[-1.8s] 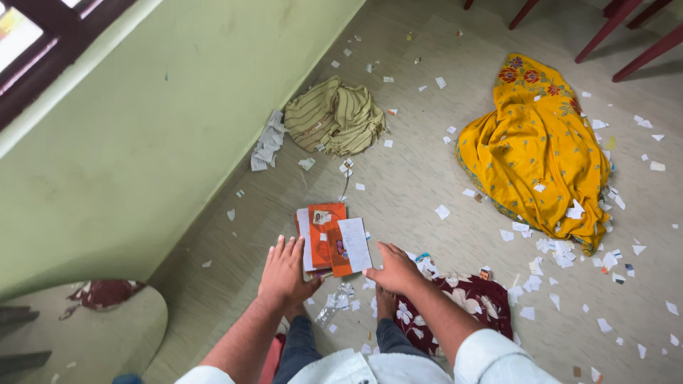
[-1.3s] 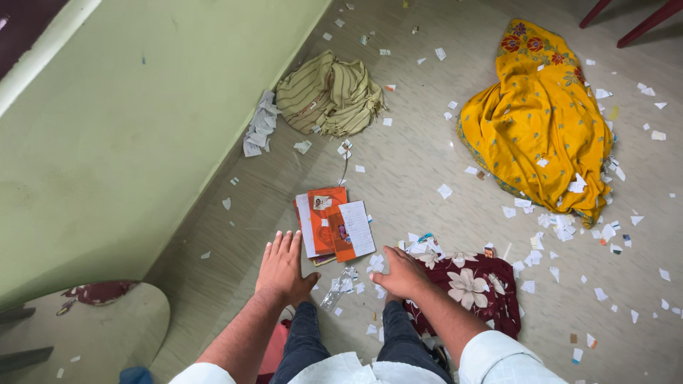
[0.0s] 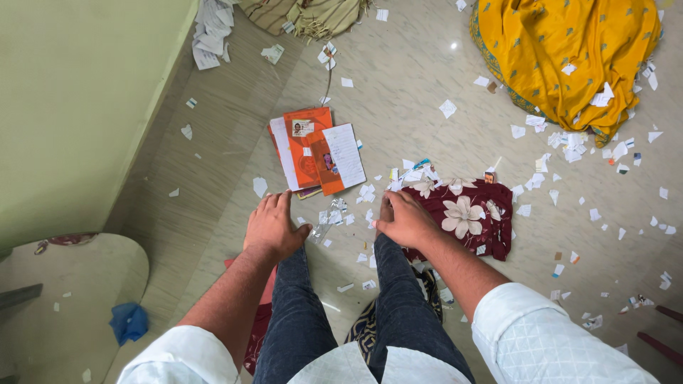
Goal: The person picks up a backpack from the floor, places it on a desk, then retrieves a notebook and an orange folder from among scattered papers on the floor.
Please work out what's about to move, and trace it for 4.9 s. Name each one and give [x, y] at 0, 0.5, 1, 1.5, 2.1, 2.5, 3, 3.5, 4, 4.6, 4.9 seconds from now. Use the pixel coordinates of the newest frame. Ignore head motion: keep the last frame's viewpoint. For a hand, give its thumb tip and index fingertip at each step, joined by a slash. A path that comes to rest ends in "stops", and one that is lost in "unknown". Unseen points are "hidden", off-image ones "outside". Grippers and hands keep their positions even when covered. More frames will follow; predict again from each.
left hand: [308, 228]/[285, 189] [310, 217]/[288, 179] [331, 227]/[303, 193] [329, 224]/[302, 189] [333, 208]/[313, 180] [326, 189]/[309, 166] [325, 171]/[306, 150] [328, 168]/[311, 159] [325, 155]/[315, 157] [330, 153]/[320, 158] [329, 157]/[321, 161]
right hand: [376, 223]/[390, 190] [372, 214]/[386, 182] [382, 225]/[386, 190] [380, 224]/[391, 191] [366, 202]/[374, 178] [353, 193]/[359, 171] [341, 169]/[351, 150] [343, 168]/[357, 150] [336, 173]/[344, 154] [339, 169]/[358, 157] [335, 171]/[351, 156]

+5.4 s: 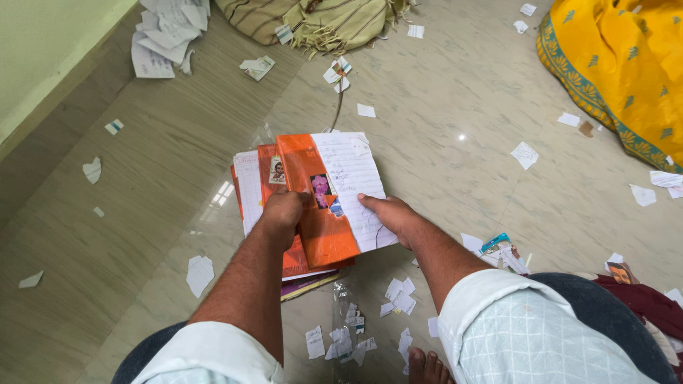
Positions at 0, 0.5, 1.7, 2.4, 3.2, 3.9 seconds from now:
notebook with torn orange cover: [333, 196] [320, 133] [303, 2] outside hidden hidden
left hand: [307, 192]/[307, 192] [272, 112]/[295, 115] [203, 40]/outside outside unknown
right hand: [360, 199]/[362, 211] [364, 141]/[362, 132] [403, 22]/outside outside unknown

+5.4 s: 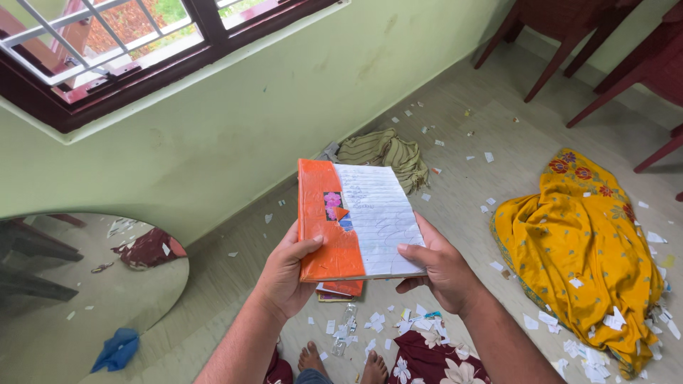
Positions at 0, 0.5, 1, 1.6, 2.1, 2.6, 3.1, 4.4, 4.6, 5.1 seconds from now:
notebook with torn orange cover: [355, 218] [344, 225] [289, 209] [221, 210] [203, 194] [195, 192] [187, 202] [21, 333] outside outside
left hand: [321, 237]/[327, 210] [311, 253]/[314, 225] [254, 248]/[258, 219] [180, 249]/[188, 224] [179, 249]/[171, 208] [179, 243]/[161, 210] [180, 258]/[153, 229] outside outside outside
right hand: [402, 247]/[392, 217] [388, 244]/[378, 227] [331, 231]/[325, 210] [272, 236]/[273, 212] [257, 211]/[252, 192] [254, 198]/[241, 182] [253, 203]/[230, 187] [118, 299]/[87, 278] [75, 319]/[38, 293] [3, 363]/outside

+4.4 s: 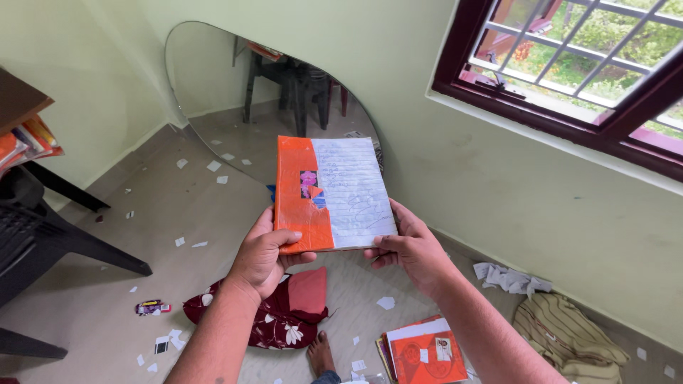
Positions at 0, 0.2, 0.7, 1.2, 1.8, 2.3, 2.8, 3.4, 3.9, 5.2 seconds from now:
notebook with torn orange cover: [332, 192] [306, 175] [266, 155] [251, 142] [254, 98] [262, 81] [252, 68] [192, 42] [128, 27] [33, 31]
left hand: [295, 232]/[296, 201] [271, 215]/[274, 192] [231, 192]/[236, 172] [218, 177]/[224, 160] [233, 136]/[234, 125] [250, 116]/[245, 109] [241, 103]/[233, 95] [185, 73]/[177, 69] [120, 57]/[114, 54] [29, 53]/[26, 57]
right hand: [377, 239]/[375, 201] [352, 218]/[353, 179] [308, 190]/[318, 157] [293, 174]/[302, 142] [298, 116]/[297, 93] [306, 88]/[297, 72] [298, 74]/[285, 62] [237, 46]/[224, 35] [174, 31]/[162, 21] [88, 30]/[76, 25]

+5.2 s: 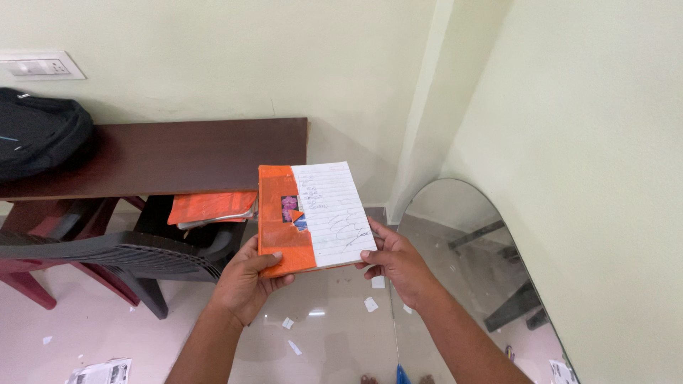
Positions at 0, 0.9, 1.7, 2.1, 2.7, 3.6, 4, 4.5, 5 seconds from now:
notebook with torn orange cover: [313, 217] [272, 151] [257, 141] [246, 137] [231, 131] [220, 118] [223, 118] stops
left hand: [279, 252]/[282, 234] [237, 163]/[245, 156] [227, 147]/[234, 148] [216, 142]/[222, 144] [199, 134]/[206, 135] [193, 120]/[197, 118] [190, 119]/[189, 127] [191, 122]/[192, 128] [186, 124]/[190, 134]
right hand: [362, 255]/[363, 220] [311, 166]/[309, 145] [290, 139]/[285, 127] [273, 132]/[271, 124] [254, 125]/[252, 117] [242, 113]/[244, 107] [242, 115]/[250, 112] [245, 121]/[250, 117] [242, 123]/[246, 122]

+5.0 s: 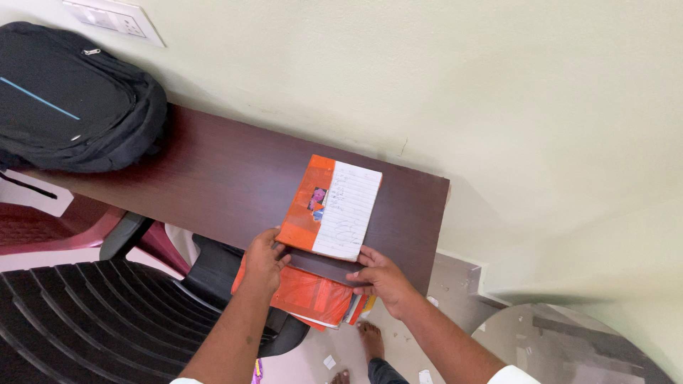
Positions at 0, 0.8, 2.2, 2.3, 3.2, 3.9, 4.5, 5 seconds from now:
left hand: [276, 227]/[277, 228] [264, 216]/[272, 230] [263, 265]/[208, 229] [259, 271]/[201, 235] [224, 322]/[141, 303] outside outside outside
right hand: [355, 273]/[357, 248] [358, 272]/[359, 250] [298, 275]/[297, 212] [296, 281]/[291, 216] [285, 305]/[259, 237] outside/[187, 356] outside outside

